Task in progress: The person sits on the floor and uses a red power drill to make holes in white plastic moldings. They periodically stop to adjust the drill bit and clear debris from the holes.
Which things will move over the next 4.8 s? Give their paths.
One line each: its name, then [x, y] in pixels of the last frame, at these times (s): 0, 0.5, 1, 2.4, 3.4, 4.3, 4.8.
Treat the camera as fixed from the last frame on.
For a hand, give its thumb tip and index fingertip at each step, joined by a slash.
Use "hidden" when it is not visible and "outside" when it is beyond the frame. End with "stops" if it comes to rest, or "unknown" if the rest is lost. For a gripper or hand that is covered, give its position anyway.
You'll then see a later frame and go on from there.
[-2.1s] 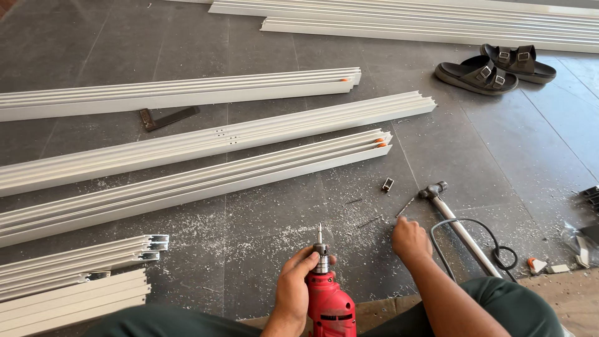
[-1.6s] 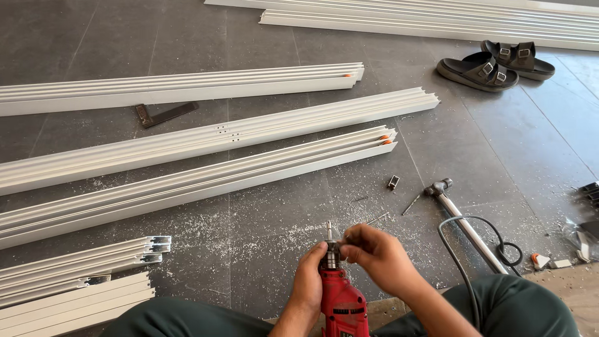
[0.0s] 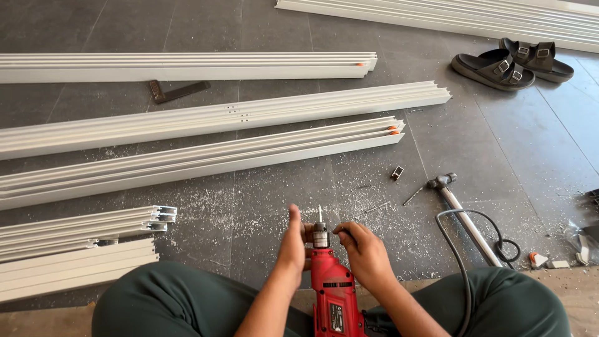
left hand: [291, 209]/[320, 231] [146, 209]/[180, 183] [261, 191]/[270, 196] [315, 218]/[335, 234] [326, 239]/[313, 244] [324, 226]/[335, 238] [301, 223]/[331, 236]
right hand: [342, 234]/[340, 230] [334, 246]/[326, 248] [333, 244]/[324, 245] [347, 236]/[335, 230] [351, 235]/[345, 237] [341, 239]/[338, 234] [330, 243]/[325, 236]

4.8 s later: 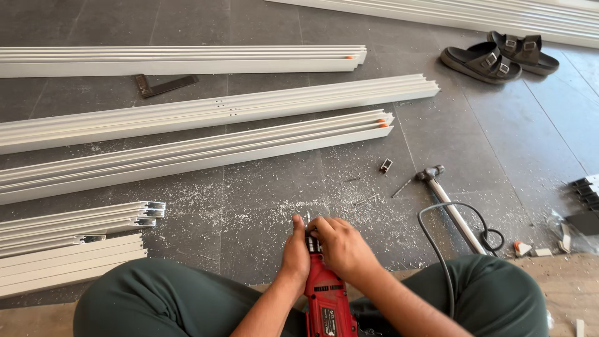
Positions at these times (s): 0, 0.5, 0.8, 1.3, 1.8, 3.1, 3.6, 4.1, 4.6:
small black chuck key: [332, 228] [333, 227] [329, 227] [321, 229] [327, 225] hidden [348, 228] [341, 221] [322, 234]
left hand: [293, 217]/[323, 229] [312, 224]/[310, 237] [307, 220]/[321, 230] [302, 216]/[326, 233] [312, 223]/[318, 229] [301, 223]/[322, 240] [318, 226]/[317, 235] [308, 223]/[326, 232] [302, 220]/[324, 234]
right hand: [321, 236]/[317, 229] [325, 228]/[327, 227] [332, 231]/[328, 224] [331, 237]/[322, 227] [324, 223]/[320, 229] [320, 235]/[320, 232] [345, 231]/[348, 229] [341, 227]/[339, 220] [326, 238]/[324, 230]

